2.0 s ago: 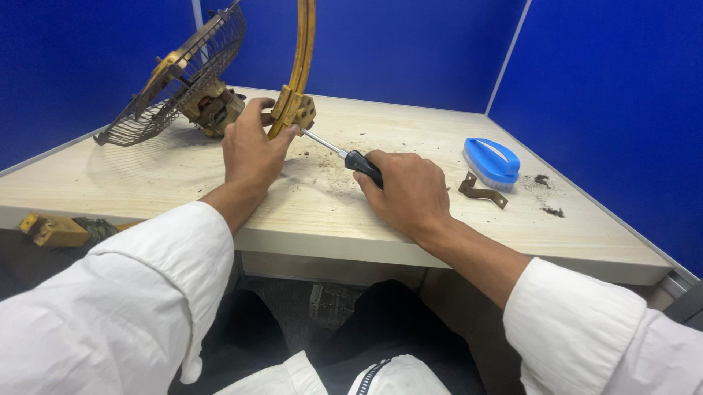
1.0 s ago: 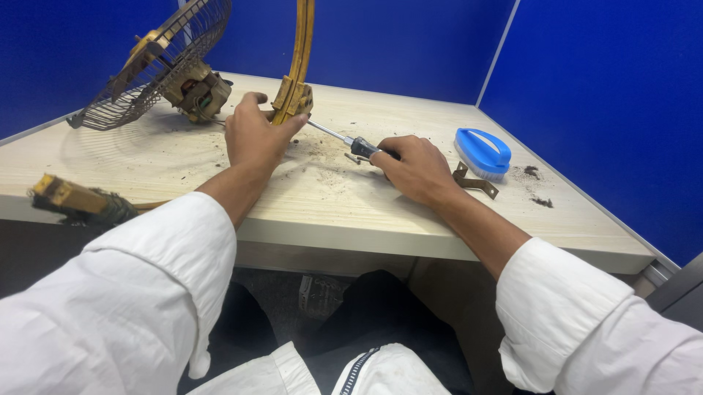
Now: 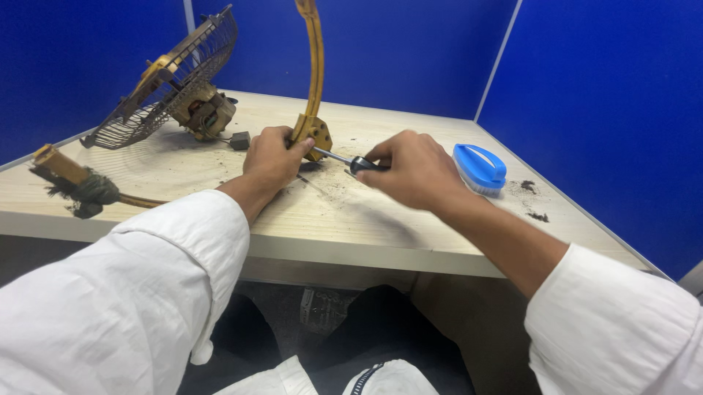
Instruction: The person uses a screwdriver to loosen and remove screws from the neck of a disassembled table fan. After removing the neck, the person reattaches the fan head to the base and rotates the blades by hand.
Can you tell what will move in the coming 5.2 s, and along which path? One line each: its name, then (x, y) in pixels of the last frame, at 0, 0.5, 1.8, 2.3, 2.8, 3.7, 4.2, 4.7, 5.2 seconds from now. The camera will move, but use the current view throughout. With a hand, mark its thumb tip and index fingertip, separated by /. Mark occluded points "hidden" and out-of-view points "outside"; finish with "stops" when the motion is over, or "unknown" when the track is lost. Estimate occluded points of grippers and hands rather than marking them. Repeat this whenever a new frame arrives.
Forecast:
curved yellow fan neck bracket: (311, 135) (306, 134) (310, 136) (313, 138) (313, 139) (297, 132) (292, 131) (290, 125) (290, 125)
left hand: (310, 144)/(301, 148) (307, 143)/(298, 144) (312, 139)/(301, 144) (311, 141)/(300, 146) (313, 144)/(301, 148) (299, 140)/(286, 142) (294, 140)/(282, 143) (295, 136)/(282, 134) (295, 135)/(282, 135)
right hand: (362, 179)/(369, 172) (390, 162)/(383, 195) (381, 174)/(389, 164) (403, 158)/(382, 184) (389, 174)/(375, 196) (388, 155)/(377, 173) (364, 182)/(369, 175) (381, 161)/(379, 197) (378, 154)/(387, 160)

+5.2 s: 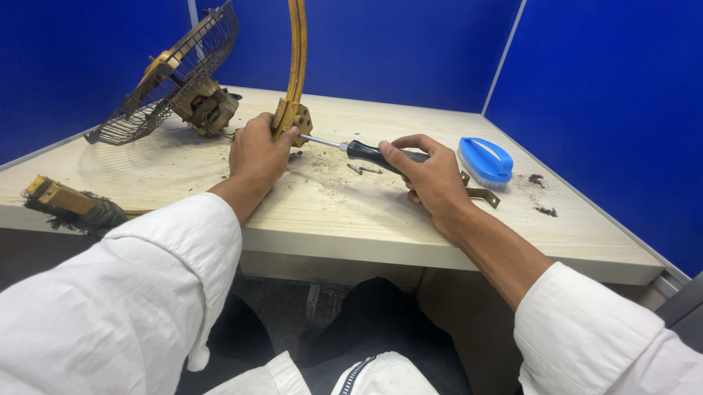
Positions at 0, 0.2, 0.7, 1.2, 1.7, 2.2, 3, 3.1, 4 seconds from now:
black-handled screwdriver: (355, 149) (348, 153) (360, 151) (362, 155) (353, 157) (348, 166) (360, 163) stops
curved yellow fan neck bracket: (291, 118) (287, 118) (294, 123) (297, 126) (295, 123) (295, 122) (304, 126) (304, 126) (297, 117)
left hand: (296, 129)/(283, 129) (292, 130)/(280, 131) (295, 133)/(285, 137) (302, 141)/(281, 134) (297, 133)/(287, 130) (292, 131)/(285, 133) (304, 145)/(292, 128) (299, 148)/(292, 126) (291, 131)/(285, 115)
right hand: (379, 147)/(388, 153) (395, 133)/(398, 185) (386, 152)/(388, 154) (403, 144)/(383, 175) (383, 148)/(362, 180) (366, 185)/(374, 185) (397, 157)/(367, 182) stops

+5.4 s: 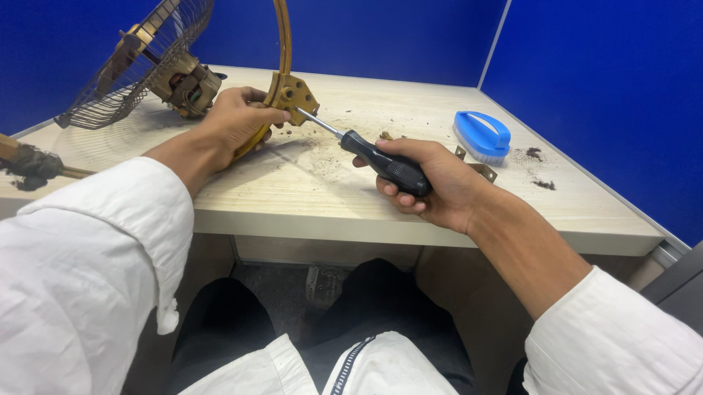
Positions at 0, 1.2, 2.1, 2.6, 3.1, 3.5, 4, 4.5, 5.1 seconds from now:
black-handled screwdriver: (351, 140) (351, 142) (350, 138) (364, 139) (350, 139) (348, 138) (349, 145) (348, 138) (337, 136)
curved yellow fan neck bracket: (289, 98) (300, 98) (302, 100) (300, 98) (302, 104) (299, 107) (296, 106) stops
left hand: (286, 116)/(274, 105) (281, 98)/(287, 112) (289, 101)/(293, 108) (282, 96)/(288, 108) (295, 108)/(296, 112) (297, 120)/(289, 110) (294, 120)/(286, 109) (292, 118)/(285, 108) (293, 115)/(290, 109)
right hand: (383, 141)/(361, 167) (389, 144)/(357, 166) (377, 144)/(371, 164) (394, 140)/(373, 163) (388, 137)/(358, 164) (374, 135)/(356, 160) (361, 168)/(377, 168) (373, 135)/(359, 162) (351, 152)/(371, 159)

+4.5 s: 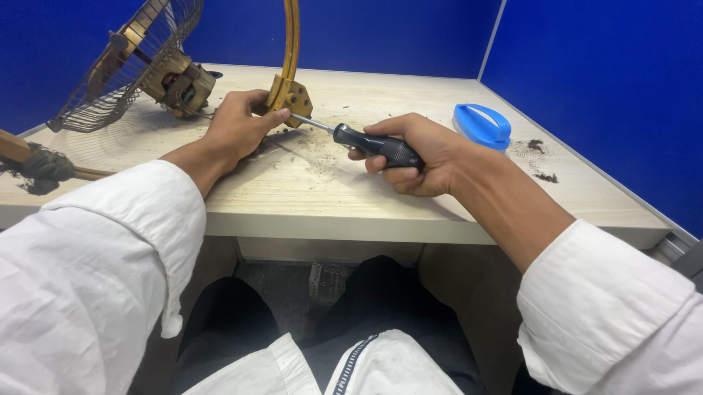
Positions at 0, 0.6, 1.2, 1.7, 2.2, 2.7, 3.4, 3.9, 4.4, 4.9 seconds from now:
black-handled screwdriver: (343, 134) (331, 132) (338, 133) (338, 141) (336, 130) (332, 137) (324, 129) stops
curved yellow fan neck bracket: (288, 99) (288, 96) (286, 100) (283, 102) (275, 92) stops
left hand: (286, 115)/(279, 104) (287, 112)/(284, 105) (285, 115)/(274, 111) (282, 118)/(272, 108) (275, 110)/(249, 97) (274, 112)/(255, 98) (270, 109)/(252, 98) (272, 113)/(262, 101) (271, 109)/(255, 94) (270, 112)/(261, 101)
right hand: (368, 130)/(355, 158) (346, 148)/(367, 154) (358, 119)/(336, 152) (348, 154)/(358, 157) (383, 106)/(363, 146) (355, 134)/(351, 170) (348, 109)/(348, 147) (349, 134)/(343, 155) (350, 127)/(341, 156) (338, 142)/(347, 159)

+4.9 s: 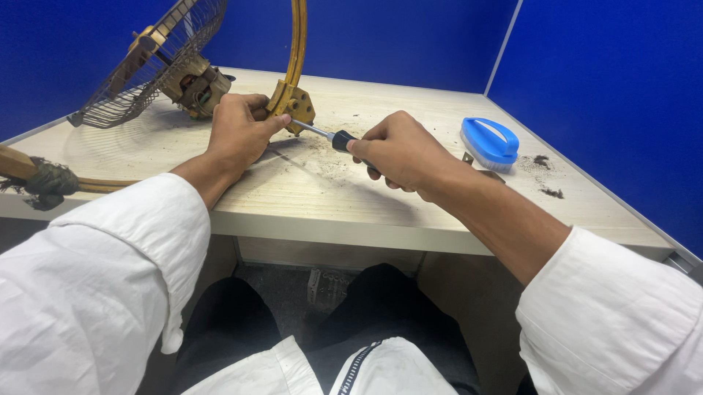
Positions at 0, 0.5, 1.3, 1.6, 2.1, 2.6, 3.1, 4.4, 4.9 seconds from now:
black-handled screwdriver: (342, 140) (343, 136) (383, 144) (383, 138) (387, 139) (387, 128) (374, 148) (352, 134) (354, 129)
curved yellow fan neck bracket: (290, 104) (286, 99) (301, 101) (317, 132) (321, 128) (309, 101) (305, 100) (308, 110) (308, 114)
left hand: (286, 119)/(277, 107) (284, 116)/(263, 100) (283, 116)/(277, 107) (293, 141)/(292, 121) (304, 139)/(303, 114) (300, 123)/(287, 103) (298, 111)/(288, 104) (303, 125)/(295, 111) (301, 124)/(294, 117)
right hand: (352, 150)/(360, 168) (345, 152)/(364, 161) (386, 164)/(409, 161) (389, 158)/(409, 156) (389, 152)/(409, 149) (391, 142)/(408, 159) (388, 163)/(406, 161) (384, 123)/(381, 142) (372, 125)/(374, 145)

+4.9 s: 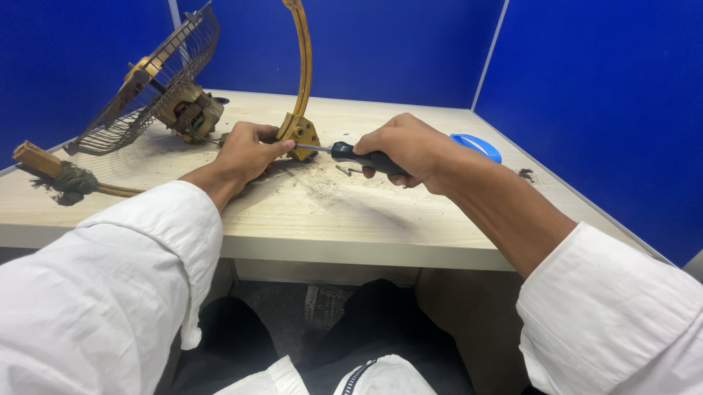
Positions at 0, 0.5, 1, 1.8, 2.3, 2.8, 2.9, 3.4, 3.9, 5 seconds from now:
black-handled screwdriver: (341, 150) (337, 165) (340, 155) (341, 158) (341, 163) (335, 178) (333, 173) (333, 174) (333, 169) (334, 150)
left hand: (291, 145)/(285, 138) (289, 145)/(281, 139) (288, 143)/(267, 135) (296, 144)/(280, 141) (293, 146)/(280, 142) (291, 148)/(278, 143) (288, 144)/(275, 137) (289, 143)/(275, 136) (288, 142)/(275, 137) (286, 143)/(272, 146)
right hand: (358, 146)/(361, 165) (343, 177)/(347, 162) (390, 127)/(365, 168) (359, 168)/(369, 181) (367, 157)/(360, 185) (351, 203)/(361, 195) (348, 196)/(358, 196) (350, 174)/(346, 205) (334, 189)/(349, 178) (358, 152)/(381, 165)

